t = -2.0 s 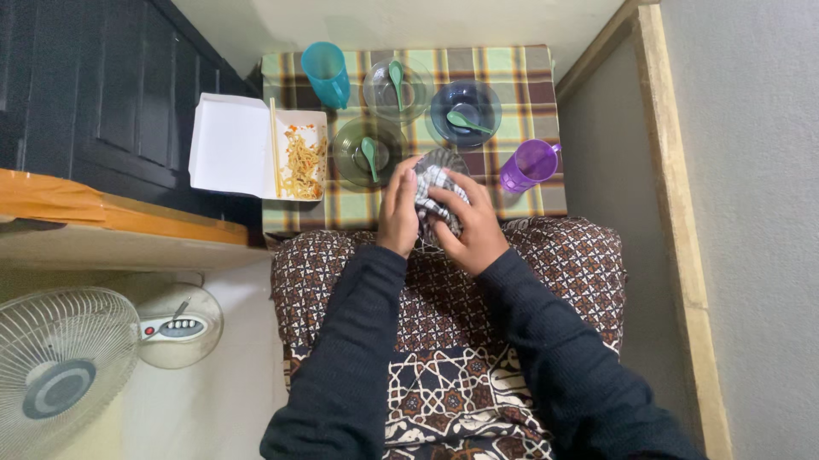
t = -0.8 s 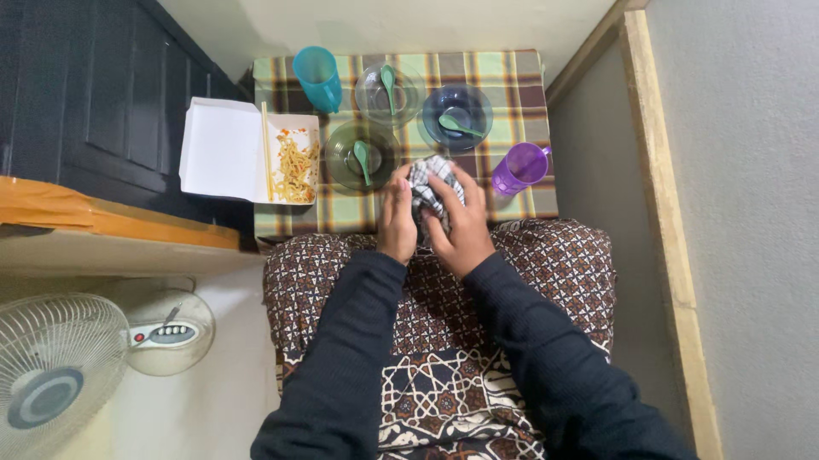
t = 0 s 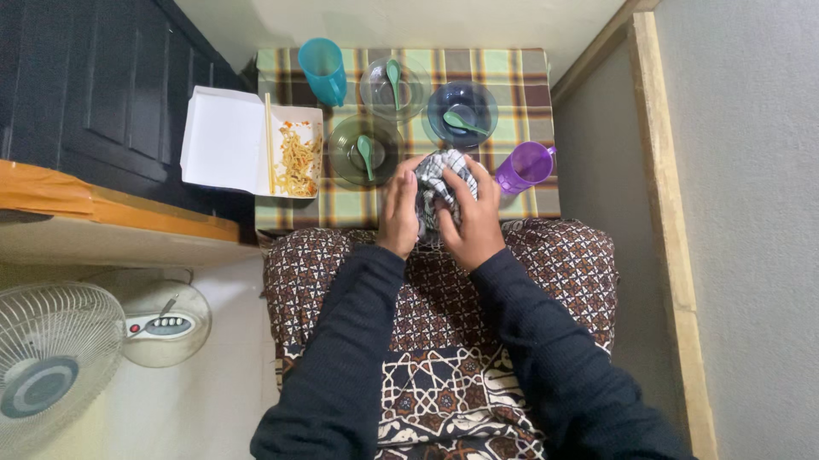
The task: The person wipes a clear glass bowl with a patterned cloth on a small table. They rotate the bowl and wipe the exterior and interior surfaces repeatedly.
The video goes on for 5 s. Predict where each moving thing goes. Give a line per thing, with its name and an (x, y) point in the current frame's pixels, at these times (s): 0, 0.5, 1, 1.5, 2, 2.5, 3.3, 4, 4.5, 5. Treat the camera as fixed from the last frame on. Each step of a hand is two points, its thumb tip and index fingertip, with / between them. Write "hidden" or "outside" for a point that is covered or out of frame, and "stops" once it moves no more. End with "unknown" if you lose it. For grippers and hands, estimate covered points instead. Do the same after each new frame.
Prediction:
clear ribbed glass bowl: (438, 199) (433, 193) (416, 187) (424, 187) (401, 174) (404, 176) (408, 181) (416, 184) (442, 198) (436, 192)
black and white checked cloth: (444, 181) (432, 190) (424, 202) (434, 188) (421, 207) (428, 207) (441, 201) (424, 200) (444, 182) (430, 190)
left hand: (407, 172)/(430, 159) (399, 169)/(420, 156) (383, 166)/(401, 148) (388, 168)/(405, 151) (362, 165)/(379, 143) (366, 166)/(381, 145) (376, 167)/(390, 149) (383, 167)/(397, 155) (410, 177)/(424, 167) (394, 173)/(414, 165)
right hand: (443, 211)/(445, 174) (437, 219)/(432, 185) (434, 224)/(425, 193) (437, 216)/(433, 180) (435, 230)/(422, 201) (436, 232)/(423, 206) (443, 225)/(436, 195) (429, 224)/(424, 193) (435, 207)/(441, 169) (427, 220)/(428, 178)

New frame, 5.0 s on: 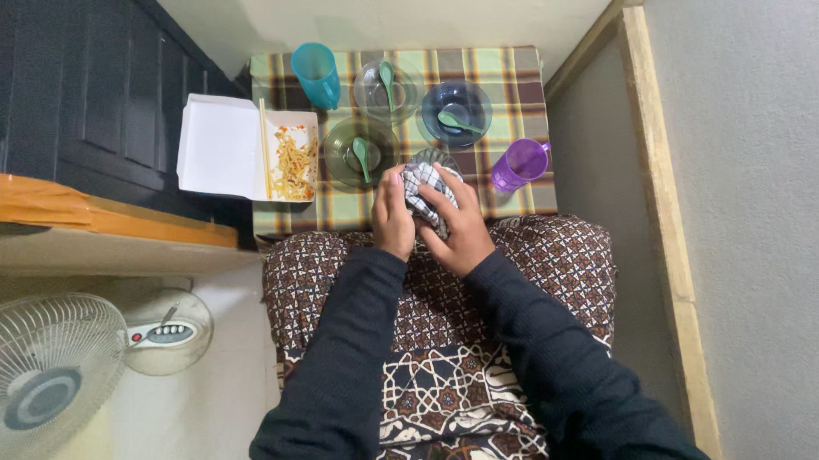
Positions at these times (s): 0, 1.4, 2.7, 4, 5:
black and white checked cloth: (427, 192) (446, 175) (430, 182) (425, 198) (450, 173)
right hand: (425, 222)/(424, 180) (434, 204)/(441, 164) (427, 213)/(429, 173) (425, 225)/(426, 185) (444, 200)/(438, 174)

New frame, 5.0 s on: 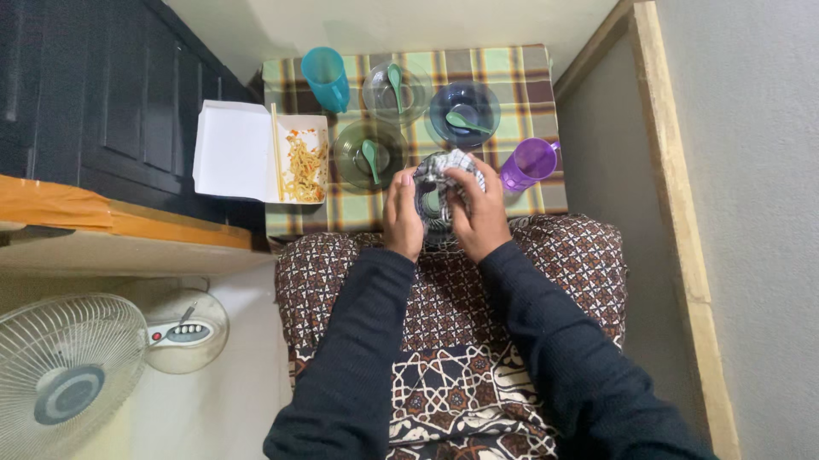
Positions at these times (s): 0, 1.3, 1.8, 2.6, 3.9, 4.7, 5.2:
black and white checked cloth: (458, 174) (452, 185) (457, 177) (443, 185) (453, 175) (450, 178) (440, 193)
right hand: (453, 201)/(447, 175) (435, 206)/(460, 174) (437, 197)/(469, 162) (432, 207)/(446, 172) (444, 197)/(450, 165) (439, 197)/(447, 163) (435, 210)/(438, 176)

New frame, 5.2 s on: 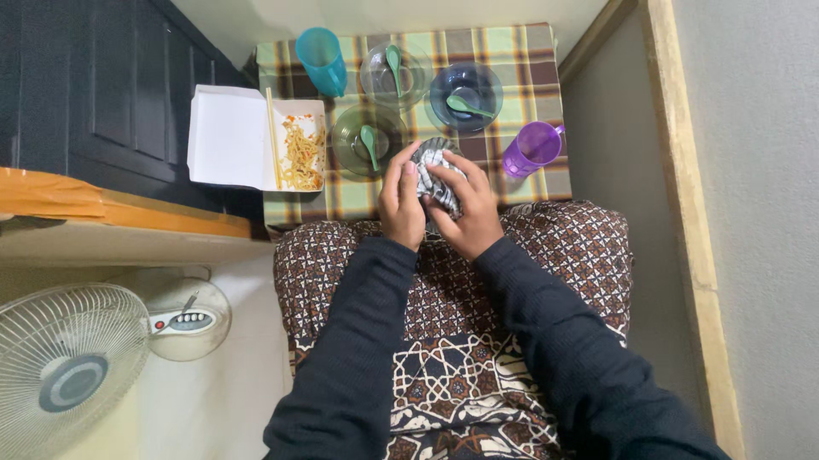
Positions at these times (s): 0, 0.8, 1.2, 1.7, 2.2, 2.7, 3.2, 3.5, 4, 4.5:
black and white checked cloth: (439, 179) (442, 176) (449, 169) (444, 167) (434, 182) (450, 162) (443, 173) (450, 166) (440, 175) (444, 169)
right hand: (434, 197)/(437, 161) (433, 198)/(434, 180) (432, 191)/(443, 169) (431, 187)/(448, 145) (425, 200)/(436, 156) (434, 191)/(449, 149) (433, 189)/(448, 147) (436, 184)/(455, 140) (427, 197)/(440, 154) (431, 189)/(445, 149)

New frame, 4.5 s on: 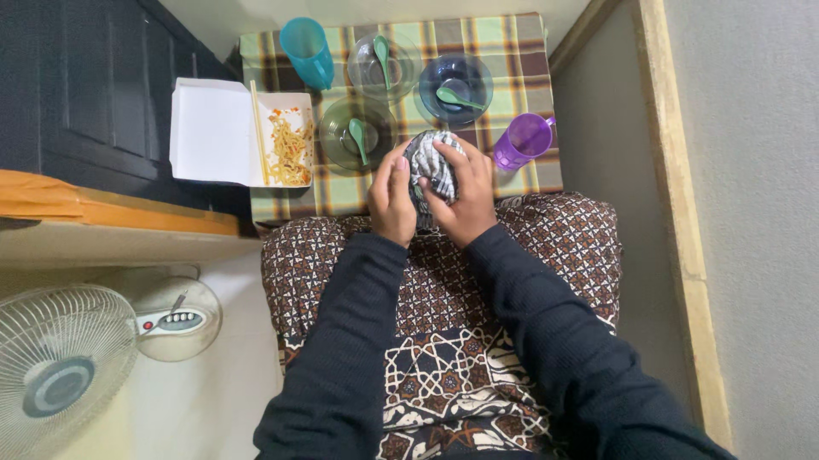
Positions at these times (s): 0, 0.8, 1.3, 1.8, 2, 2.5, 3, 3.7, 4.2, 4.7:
right hand: (425, 185)/(439, 144) (420, 194)/(429, 151) (424, 188)/(437, 147) (420, 191)/(432, 150) (419, 193)/(430, 153) (426, 184)/(443, 142) (421, 196)/(430, 155) (422, 195)/(434, 153) (418, 201)/(427, 158) (424, 188)/(435, 147)

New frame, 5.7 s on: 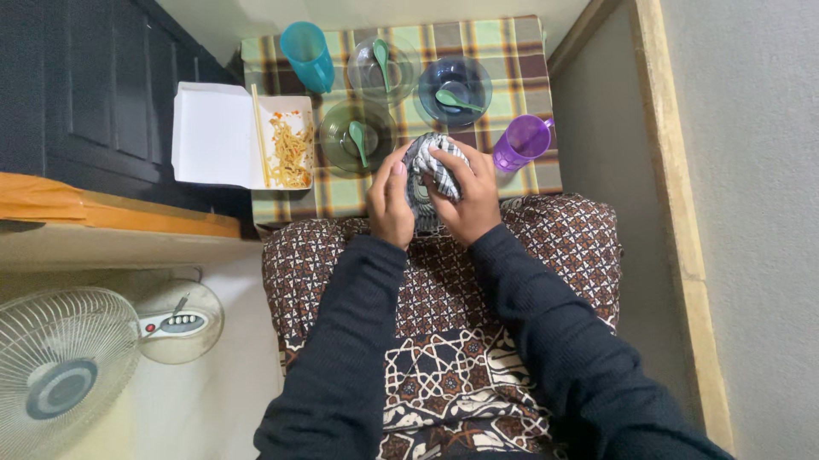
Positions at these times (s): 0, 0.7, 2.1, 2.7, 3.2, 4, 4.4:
clear ribbed glass bowl: (430, 181) (401, 168) (414, 173) (430, 184) (425, 181) (391, 167) (399, 171)
black and white checked cloth: (440, 165) (427, 177) (421, 186) (426, 186) (428, 179) (428, 185) (432, 186)
left hand: (394, 166)/(413, 149) (363, 168)/(374, 142) (376, 162)/(395, 144) (396, 165)/(416, 151) (388, 167)/(409, 150) (357, 165)/(368, 140) (362, 165)/(373, 142)
right hand: (426, 191)/(431, 158) (418, 206)/(421, 169) (412, 209)/(418, 171) (417, 202)/(428, 159) (420, 205)/(419, 168) (422, 214)/(419, 176) (425, 209)/(423, 173)

